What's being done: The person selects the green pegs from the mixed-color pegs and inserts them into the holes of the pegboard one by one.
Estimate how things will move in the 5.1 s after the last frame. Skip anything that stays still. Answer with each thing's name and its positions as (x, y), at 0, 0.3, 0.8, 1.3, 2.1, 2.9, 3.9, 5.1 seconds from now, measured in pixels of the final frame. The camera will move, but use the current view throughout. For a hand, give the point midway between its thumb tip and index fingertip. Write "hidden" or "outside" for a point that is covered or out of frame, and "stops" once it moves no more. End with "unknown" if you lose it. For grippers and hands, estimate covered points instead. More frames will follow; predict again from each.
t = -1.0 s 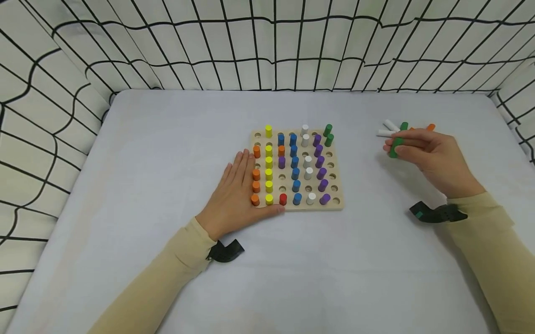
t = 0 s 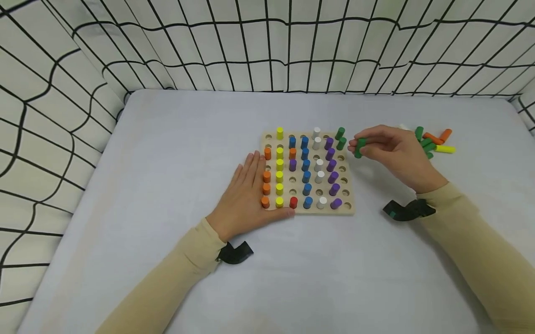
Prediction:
green wooden peg: (359, 148) (352, 149) (345, 150) stops
right hand: (346, 144) (338, 146) (332, 149) (333, 150) (332, 152) (334, 150) (397, 148) (417, 152)

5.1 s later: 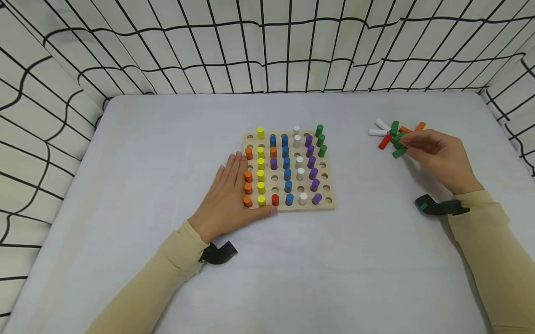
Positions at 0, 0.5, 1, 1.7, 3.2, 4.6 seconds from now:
green wooden peg: (400, 152) (401, 152) (405, 152) (403, 154) (391, 157) (346, 155)
right hand: (393, 146) (390, 151) (393, 152) (391, 156) (378, 152) (333, 151)

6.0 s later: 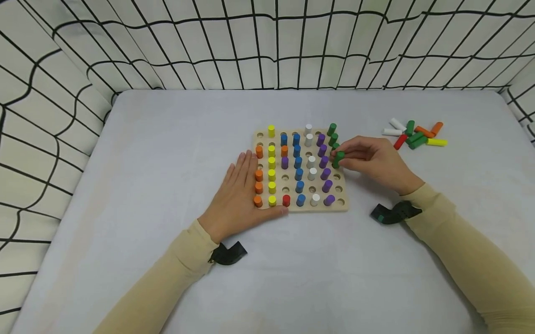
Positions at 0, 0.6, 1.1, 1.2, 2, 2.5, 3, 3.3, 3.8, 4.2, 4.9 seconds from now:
right hand: (327, 158) (327, 158) (327, 160) (327, 160) (362, 150) (401, 134) (414, 131) (415, 132) (406, 138) stops

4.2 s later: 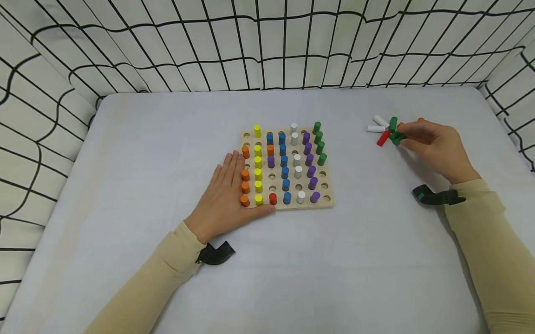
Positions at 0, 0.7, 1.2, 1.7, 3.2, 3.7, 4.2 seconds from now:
green wooden peg: (399, 139) (400, 139) (399, 141) (395, 146) (392, 145) (389, 148) (381, 148)
right hand: (389, 137) (390, 138) (389, 141) (383, 146) (378, 147) (376, 146) (367, 146)

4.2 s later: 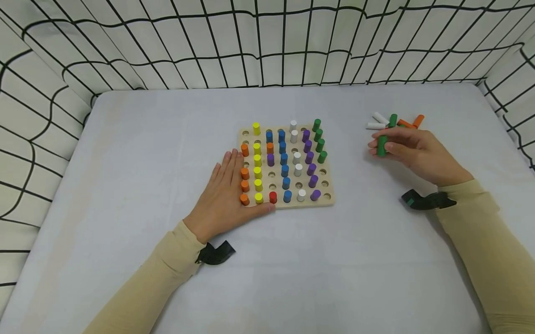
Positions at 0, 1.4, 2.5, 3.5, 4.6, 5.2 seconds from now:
green wooden peg: (382, 146) (345, 162) (330, 167) (327, 167) stops
right hand: (367, 143) (332, 158) (318, 167) (315, 168) (316, 168) (330, 157)

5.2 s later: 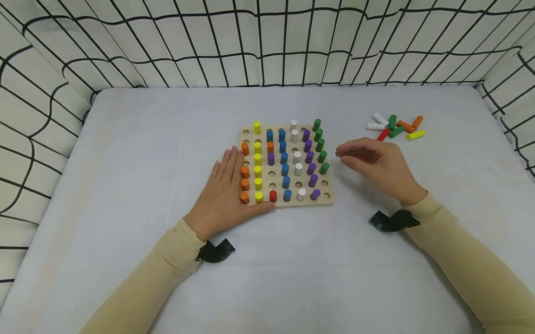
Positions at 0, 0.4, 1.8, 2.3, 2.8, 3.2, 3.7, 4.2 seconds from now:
right hand: (330, 157) (353, 140) (385, 125) (386, 126) (385, 130) (382, 134) (383, 135) (384, 138)

